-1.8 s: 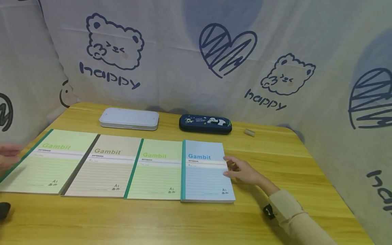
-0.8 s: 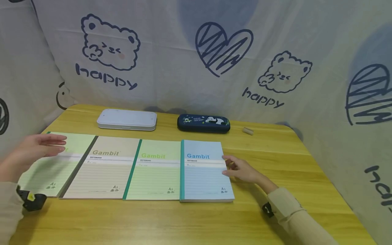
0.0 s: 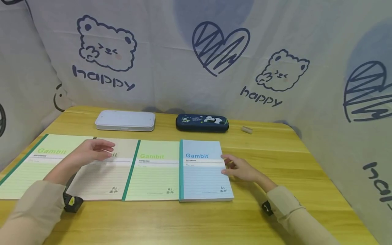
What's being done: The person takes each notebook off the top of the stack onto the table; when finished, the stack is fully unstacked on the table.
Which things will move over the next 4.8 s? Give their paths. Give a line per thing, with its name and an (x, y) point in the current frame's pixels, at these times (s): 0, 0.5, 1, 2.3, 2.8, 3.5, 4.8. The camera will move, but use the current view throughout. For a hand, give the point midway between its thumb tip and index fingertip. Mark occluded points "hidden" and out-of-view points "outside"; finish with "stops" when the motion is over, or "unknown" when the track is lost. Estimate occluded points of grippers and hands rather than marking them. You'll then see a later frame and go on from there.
blue Gambit notebook: (204, 168) (204, 168) (204, 168) (204, 168) (204, 168) (204, 169) (194, 168)
left hand: (117, 148) (135, 146) (151, 148) (185, 157) (187, 160) (188, 162) (181, 163)

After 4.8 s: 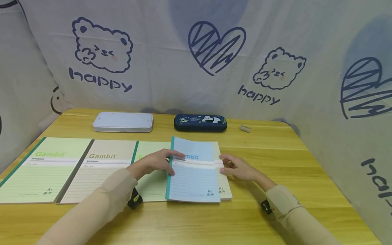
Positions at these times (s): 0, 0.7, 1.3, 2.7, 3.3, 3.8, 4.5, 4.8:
blue Gambit notebook: (193, 168) (189, 165) (184, 169) (158, 200) (131, 212) (111, 219) (80, 226) (66, 228)
left hand: (179, 163) (175, 155) (172, 154) (156, 172) (138, 181) (124, 187) (96, 194) (86, 196)

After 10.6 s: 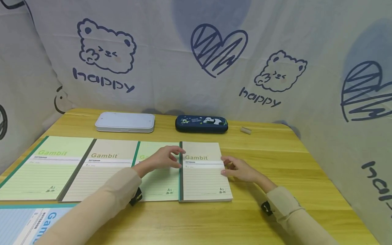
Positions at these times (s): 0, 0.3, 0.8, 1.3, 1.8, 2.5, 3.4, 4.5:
tan Gambit notebook: (204, 170) (204, 170) (204, 170) (203, 170) (202, 170) (191, 169) (186, 177) (159, 211)
left hand: (183, 158) (184, 159) (185, 163) (187, 163) (185, 162) (179, 159) (177, 163) (158, 185)

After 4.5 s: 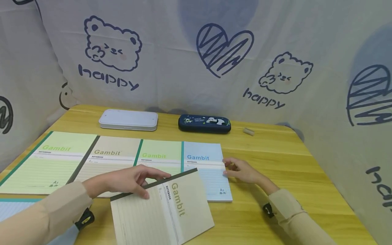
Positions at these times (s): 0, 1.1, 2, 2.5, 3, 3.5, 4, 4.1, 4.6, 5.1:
tan Gambit notebook: (162, 209) (135, 227) (126, 230) stops
left hand: (161, 184) (142, 199) (136, 202) (137, 198) (145, 187) (161, 171) (177, 163) (178, 162) (181, 164) (182, 166)

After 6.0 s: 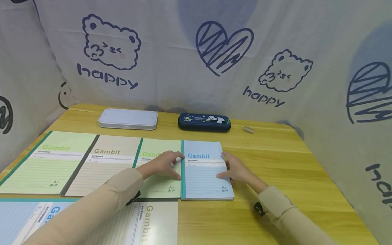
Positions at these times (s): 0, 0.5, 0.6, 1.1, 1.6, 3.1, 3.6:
blue Gambit notebook: (206, 168) (210, 169) (213, 170) (220, 168) (238, 165) (249, 170) (248, 171)
right hand: (216, 161) (220, 163) (222, 162) (233, 159) (251, 158) (259, 165) (259, 167)

